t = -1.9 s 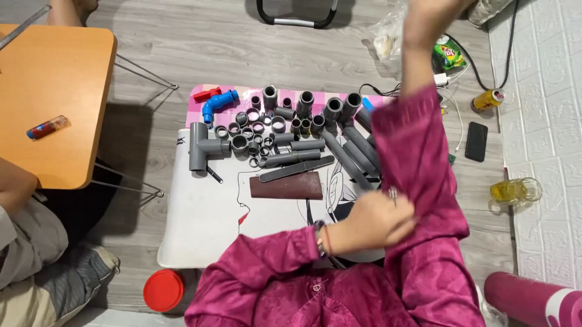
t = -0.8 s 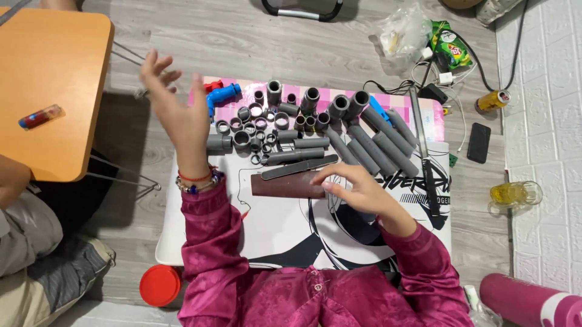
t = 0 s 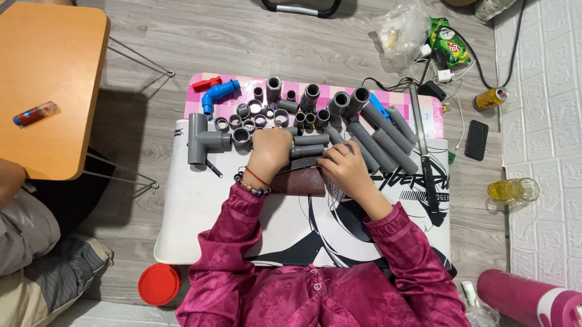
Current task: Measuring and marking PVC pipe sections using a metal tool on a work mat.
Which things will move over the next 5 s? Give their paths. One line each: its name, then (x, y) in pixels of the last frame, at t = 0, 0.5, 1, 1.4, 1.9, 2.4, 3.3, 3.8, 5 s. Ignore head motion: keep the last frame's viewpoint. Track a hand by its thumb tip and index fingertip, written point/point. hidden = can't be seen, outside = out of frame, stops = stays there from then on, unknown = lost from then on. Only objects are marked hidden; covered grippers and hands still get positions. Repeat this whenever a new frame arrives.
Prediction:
gray PVC pipe section with coupling: (300, 163) (307, 144) (308, 143) (315, 148) (318, 149) (323, 155) (151, 198) (145, 197) (252, 99)
long flat dark file: (302, 166) (318, 174) (343, 151) (321, 194) (334, 189) (343, 171) (466, 197) (469, 196) (296, 196)
left hand: (281, 152)/(280, 147) (291, 156)/(289, 143) (308, 156)/(316, 141) (314, 162)/(320, 144) (320, 165)/(326, 146) (324, 170)/(330, 151) (163, 207)/(156, 205) (158, 206)/(155, 210) (236, 98)/(257, 97)
right hand: (320, 159)/(319, 160) (353, 164)/(348, 166) (360, 165)/(354, 155) (347, 180)/(344, 178) (351, 175)/(352, 172) (370, 165)/(367, 165) (453, 213)/(454, 213) (452, 210)/(453, 214) (315, 211)/(304, 189)

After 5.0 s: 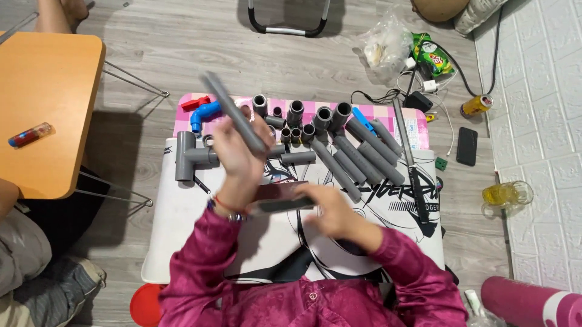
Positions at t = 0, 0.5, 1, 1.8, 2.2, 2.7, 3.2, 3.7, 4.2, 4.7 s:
gray PVC pipe section with coupling: (235, 114) (304, 162) (303, 168) (308, 167) (308, 167) (308, 166) (310, 168) (298, 162) stops
long flat dark file: (284, 205) (323, 199) (335, 194) (330, 199) (337, 192) (323, 206) (336, 192) (362, 178) (338, 193) (328, 197)
left hand: (224, 114)/(244, 112) (303, 180)/(310, 163) (308, 187)/(315, 162) (311, 186)/(317, 162) (312, 187)/(318, 162) (312, 186)/(318, 162) (313, 187)/(319, 163) (303, 180)/(309, 157) (300, 177)/(303, 153) (296, 175)/(306, 158)
right hand: (302, 219)/(293, 198) (340, 186)/(337, 182) (349, 183)/(349, 172) (347, 185)/(347, 171) (350, 184)/(352, 169) (341, 190)/(342, 175) (350, 185)/(351, 168) (374, 171)/(374, 167) (355, 183)/(357, 175) (346, 191)/(348, 182)

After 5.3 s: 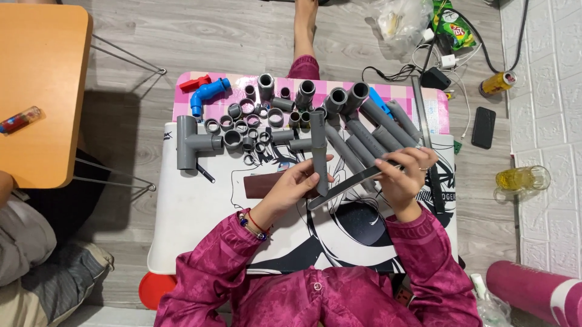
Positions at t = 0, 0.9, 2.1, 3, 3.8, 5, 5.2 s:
long flat dark file: (349, 184) (334, 194) (336, 198) (331, 197) (340, 200) (345, 193) (385, 159)
left hand: (319, 174)/(328, 158) (307, 166)/(321, 152) (319, 181)/(330, 165) (322, 181)/(329, 163) (308, 169)/(319, 150) (327, 184)/(326, 164) (321, 178)/(324, 157)
right hand: (367, 176)/(369, 163) (359, 186)/(363, 173) (354, 197)/(358, 186) (343, 191)/(347, 180) (371, 184)/(363, 176) (360, 181)/(368, 170) (400, 170)/(408, 162)

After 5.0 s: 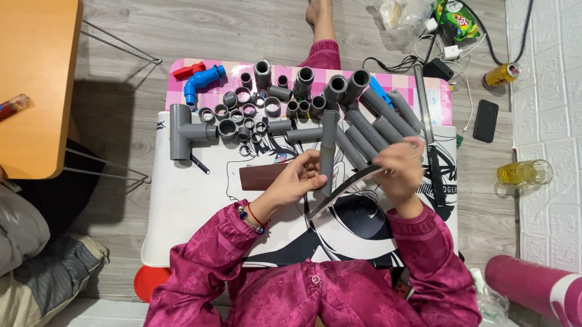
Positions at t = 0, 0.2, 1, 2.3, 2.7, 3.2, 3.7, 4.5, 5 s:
gray PVC pipe section with coupling: (327, 153) (324, 146) (316, 140) (309, 141) (300, 140) (306, 142) (300, 145) (299, 140) (303, 148)
long flat dark file: (346, 187) (387, 153) (386, 179) (379, 164) (386, 166) (371, 171) (355, 176) (381, 174) (347, 212)
left hand: (327, 178)/(326, 158) (321, 172)/(324, 151) (310, 161)/(316, 139) (325, 172)/(314, 158) (312, 158)/(315, 135) (315, 163)/(317, 143) (324, 171)/(310, 153) (314, 157)/(310, 143) (318, 165)/(320, 144)
right hand: (362, 175)/(369, 164) (402, 165)/(411, 157) (422, 166)/(406, 163) (419, 153)/(407, 152) (439, 144)/(421, 145) (411, 149)/(398, 151) (364, 176)/(367, 172) (426, 157)/(412, 152) (323, 209)/(325, 200)

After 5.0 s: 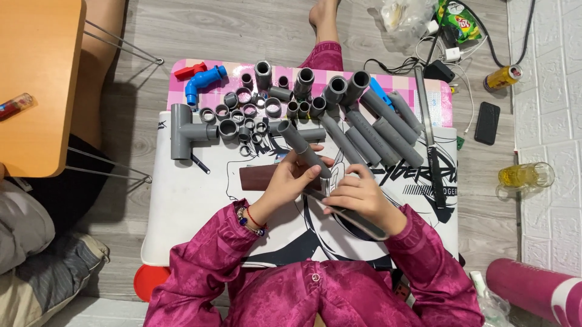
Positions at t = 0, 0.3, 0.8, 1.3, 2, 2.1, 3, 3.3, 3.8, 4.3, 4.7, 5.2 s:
gray PVC pipe section with coupling: (304, 149) (295, 156) (303, 176) (292, 172) (307, 188) (291, 163) (311, 142) (313, 145) (314, 146) (315, 146) (313, 145) (308, 143)
long flat dark file: (347, 213) (352, 214) (356, 208) (359, 203) (356, 196) (361, 203) (381, 186) (383, 181) (369, 185) (379, 183) (369, 184) (441, 168)
left hand: (319, 167)/(321, 146) (319, 167)/(318, 152) (326, 173)/(321, 164) (322, 170)/(315, 162) (333, 176)/(326, 170) (319, 163)/(310, 153) (312, 161)/(316, 133) (314, 163)/(317, 133) (315, 165)/(316, 135) (317, 167)/(317, 136) (316, 165)/(316, 136) (312, 163)/(310, 134)
right hand: (323, 210)/(325, 201) (332, 198)/(335, 196) (334, 193)/(335, 187) (338, 187)/(339, 186) (338, 184)/(338, 183) (342, 190)/(342, 188) (359, 189)/(355, 182) (363, 186)/(357, 180) (352, 191)/(348, 184) (353, 189)/(349, 182) (349, 189)/(347, 181) (435, 166)/(422, 162)

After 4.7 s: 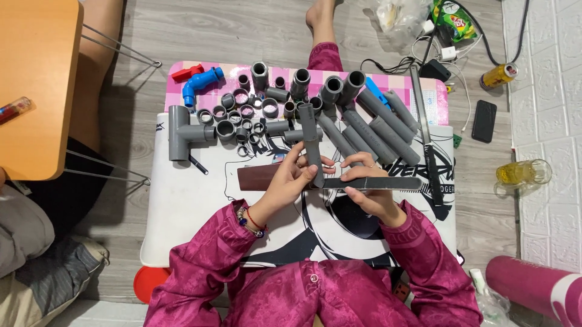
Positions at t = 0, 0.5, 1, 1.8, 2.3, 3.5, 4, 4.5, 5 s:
gray PVC pipe section with coupling: (311, 145) (306, 144) (306, 142) (306, 142) (304, 140) (302, 144) (299, 141) (289, 132) (293, 134)
long flat dark file: (367, 183) (438, 167) (408, 165) (398, 168) (394, 169) (382, 178) (381, 179) (400, 175) (377, 167)
left hand: (314, 165)/(313, 136) (310, 164)/(307, 135) (310, 163)/(309, 138) (310, 160)/(307, 136) (309, 159)/(306, 135) (315, 165)/(306, 136) (314, 164)/(302, 138) (306, 156)/(290, 130) (296, 152)/(295, 127)
right hand: (347, 188)/(345, 180) (432, 165)/(419, 161) (391, 163)/(388, 165) (380, 167)/(377, 168) (376, 168)/(373, 169) (356, 183)/(352, 176) (354, 180)/(353, 175) (373, 171)/(377, 166) (344, 175)/(358, 169)

